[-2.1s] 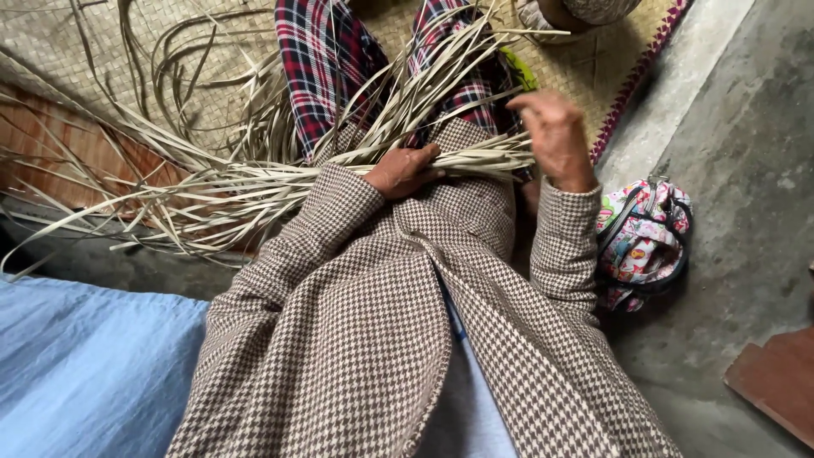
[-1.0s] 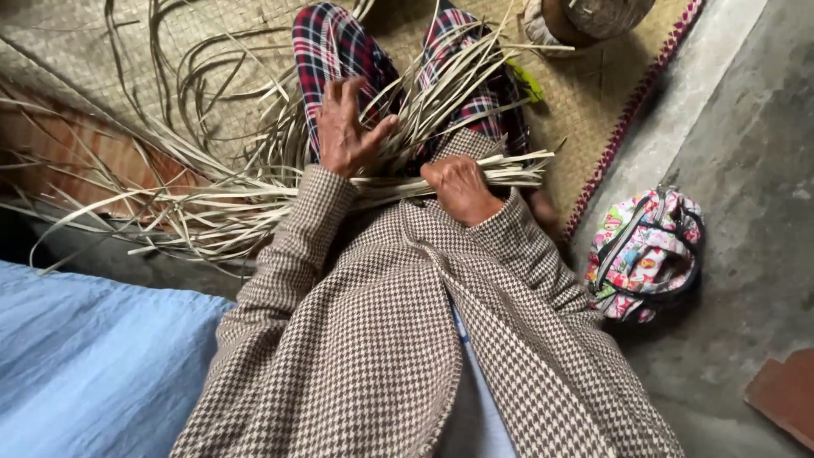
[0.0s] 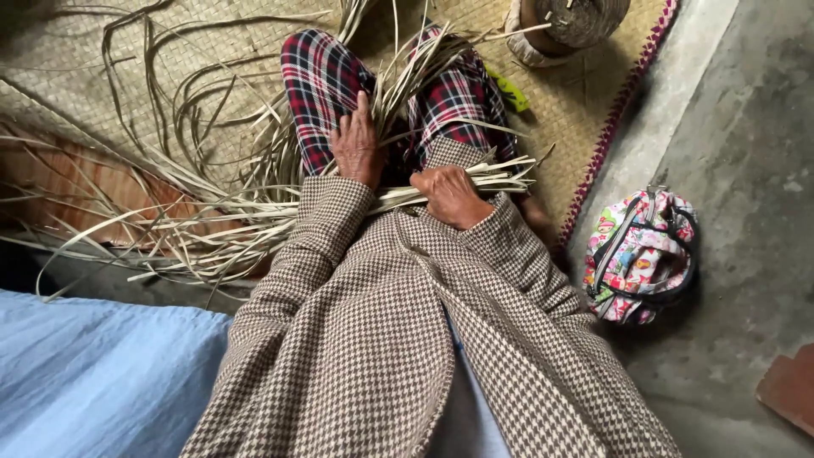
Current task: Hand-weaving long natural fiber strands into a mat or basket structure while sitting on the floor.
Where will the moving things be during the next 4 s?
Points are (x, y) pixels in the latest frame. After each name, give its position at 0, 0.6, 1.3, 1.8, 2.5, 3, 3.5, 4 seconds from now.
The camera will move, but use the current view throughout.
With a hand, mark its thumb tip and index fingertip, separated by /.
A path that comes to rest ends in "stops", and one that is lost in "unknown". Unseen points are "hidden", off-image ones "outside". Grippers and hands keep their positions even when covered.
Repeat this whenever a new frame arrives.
straight bundle of pale fiber strips: (379, 201) (369, 202) (360, 207) stops
loose bunch of long fiber strips: (384, 112) (395, 118) (416, 126) (414, 135) (419, 153) (407, 153) (390, 146) (383, 153)
single long pale fiber strip: hidden hidden (503, 92) (486, 94) (479, 120) (471, 153) (476, 135) (422, 114)
left hand: (378, 142)/(359, 96) (410, 132)/(402, 143) (424, 138)/(409, 156) (422, 148)/(421, 159) (430, 177)/(429, 161) (418, 191)/(410, 148) (376, 163)/(395, 154) (376, 153)/(385, 159)
right hand: (436, 191)/(422, 184) (440, 191)/(420, 180) (479, 107)/(473, 96) (453, 113)/(455, 88) (506, 90)/(501, 106) (540, 93)/(533, 108) (622, 58)/(615, 72) (467, 90)/(461, 84)

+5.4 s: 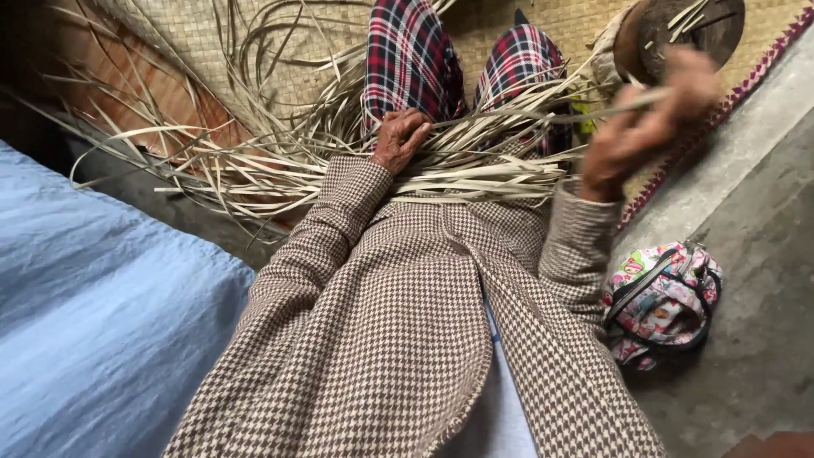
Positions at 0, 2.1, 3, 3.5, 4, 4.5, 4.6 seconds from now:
single long pale fiber strip: (534, 116) (438, 97) (456, 132) (446, 126) (468, 117) stops
left hand: (431, 128)/(426, 132) (261, 86)/(263, 70) (439, 126)/(467, 100) (411, 109)/(438, 92) (405, 110)/(433, 99) (411, 110)/(438, 100) (413, 111)/(439, 105)
right hand: (645, 81)/(672, 50) (507, 114)/(509, 120) (447, 139)/(450, 137) (478, 118)/(461, 82) (544, 96)/(502, 104) (554, 101)/(523, 98) (557, 102)/(526, 99)

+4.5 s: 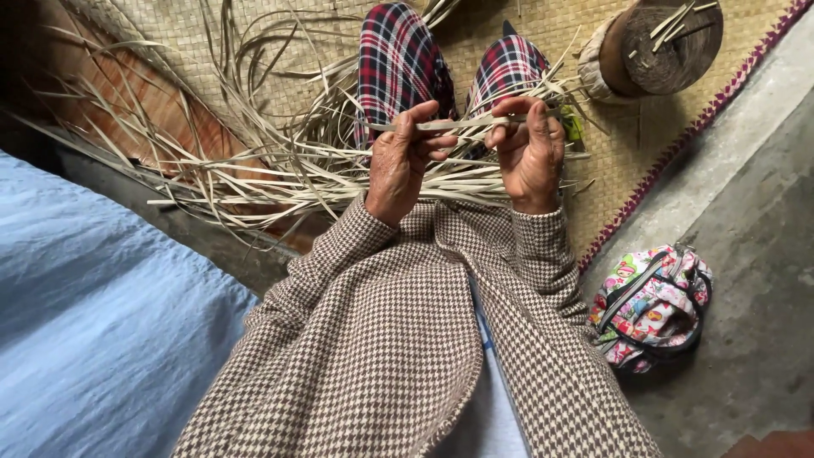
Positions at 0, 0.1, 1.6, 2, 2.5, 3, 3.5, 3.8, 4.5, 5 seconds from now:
single long pale fiber strip: (464, 123) (461, 126) (445, 123) (459, 99) (466, 120) (453, 94) (471, 109) (457, 86) (415, 129) (408, 152)
left hand: (403, 115)/(430, 105) (406, 116)/(431, 109) (307, 66)/(331, 77) (318, 69)/(343, 78) (281, 64)/(304, 68) (256, 66)/(279, 68) (247, 71)/(264, 73) (204, 78)/(222, 76) (172, 140)/(185, 135) (169, 150)/(187, 149)
right hand: (546, 104)/(515, 102) (549, 106)/(518, 103) (608, 172)/(598, 179) (629, 173)/(664, 135) (716, 196)/(704, 198) (648, 173)/(649, 174) (719, 183)/(772, 149) (670, 151)/(670, 150) (640, 167)/(638, 162) (616, 163)/(614, 169)

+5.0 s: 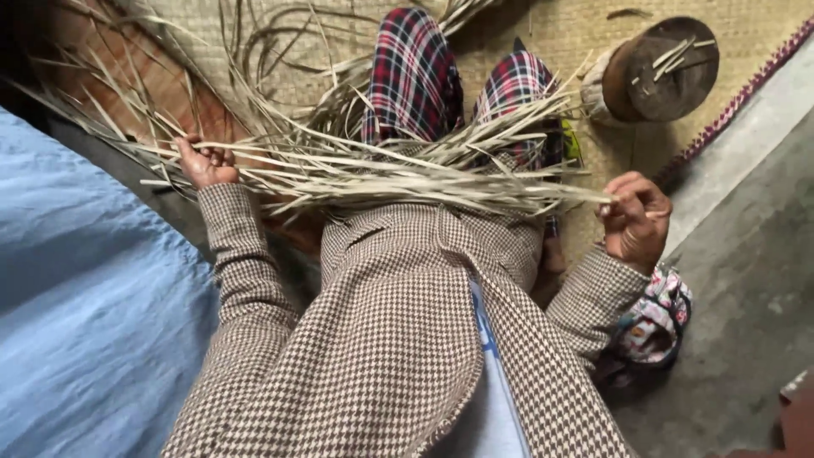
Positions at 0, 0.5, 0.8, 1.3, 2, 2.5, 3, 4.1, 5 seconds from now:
straight bundle of pale fiber strips: (369, 184) (369, 184) (369, 184) (369, 184) (401, 181) (395, 180) (397, 181) (427, 204) (427, 204)
loose bunch of long fiber strips: (445, 149) (445, 149) (445, 149) (445, 149) (445, 149) (445, 149) (445, 149) (480, 143) (480, 157)
single long pale fiber strip: (420, 165) (405, 180) (405, 182) (430, 182) hidden hidden hidden hidden hidden
left hand: (174, 141)/(193, 142) (159, 147)/(149, 142) (158, 151)/(150, 140) (144, 132)/(100, 148) (519, 210)/(533, 192) (512, 189)/(528, 170) (511, 204)/(504, 199) (501, 157)/(483, 168) (488, 176)/(487, 186)
right hand: (625, 195)/(622, 201) (603, 191)/(605, 189) (602, 194)/(615, 187) (586, 199)/(598, 197) (586, 159)/(584, 156) (545, 190)/(546, 185) (541, 176)/(540, 170) (523, 186)/(528, 175) (658, 161)/(657, 147)

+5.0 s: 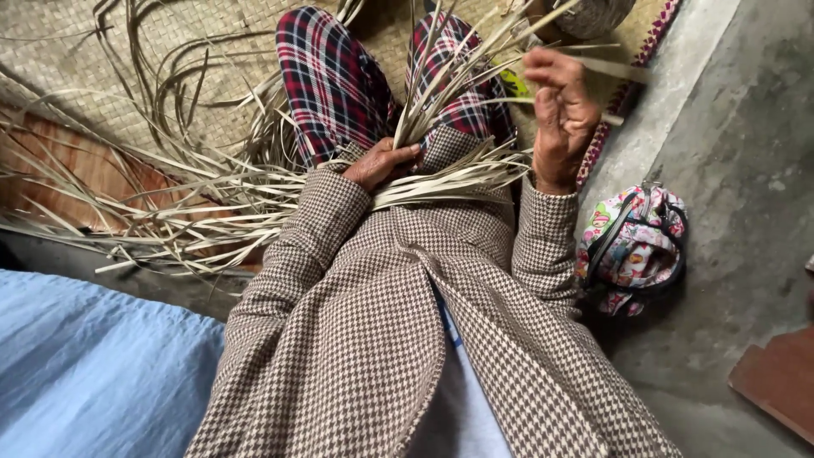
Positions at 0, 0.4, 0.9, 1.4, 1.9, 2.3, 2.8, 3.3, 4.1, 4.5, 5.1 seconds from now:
loose bunch of long fiber strips: (407, 134) (409, 139) (412, 139) (414, 143) (425, 142) (380, 154) (372, 153) stops
single long pale fiber strip: hidden hidden (567, 53) (562, 71) (515, 71) (535, 108) (569, 99) (635, 96) (566, 79) (503, 98) (508, 103)
left hand: (415, 151)/(420, 160) (420, 156)/(428, 160) (420, 158)/(426, 163) (422, 162)/(423, 168) (427, 158)/(434, 138) (330, 126)/(336, 129) (302, 169)/(307, 164) (301, 167)/(300, 173) (301, 165)/(301, 170) stops
right hand: (536, 85)/(531, 70) (547, 56)/(539, 59) (547, 75)/(561, 41) (555, 64)/(548, 53) (529, 72)/(525, 70) (622, 67)/(608, 71) (670, 65)/(657, 65) (719, 73)/(693, 71) (594, 59)/(587, 53) (483, 98)/(484, 91) (495, 95)/(495, 86)

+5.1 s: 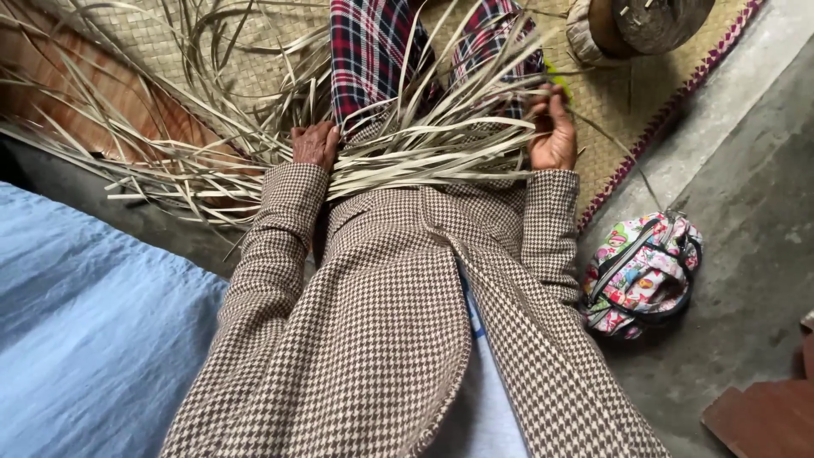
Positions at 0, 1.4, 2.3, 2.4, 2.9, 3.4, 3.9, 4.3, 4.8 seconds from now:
loose bunch of long fiber strips: (407, 131) (407, 131) (432, 120) (427, 121) (434, 123) (431, 126) (429, 126) (419, 127) (418, 127)
single long pale fiber strip: (566, 108) (535, 76) (579, 77) (577, 79) (538, 59) (550, 79) (551, 81) (550, 58) (556, 43)
left hand: (338, 126)/(335, 128) (333, 134)/(332, 143) (420, 128)/(412, 130) (418, 124)/(407, 133) (424, 133)/(411, 131) (418, 130)/(414, 125) (413, 125)/(417, 125) (398, 120)/(402, 114) (400, 121)/(403, 114)
right hand: (556, 98)/(558, 89) (546, 81)/(533, 83) (578, 84)/(564, 88) (583, 83)/(566, 84) (512, 97)/(508, 87) (479, 114)/(486, 101) (477, 117)/(485, 102) (483, 107)/(486, 103) (484, 110)/(487, 106)

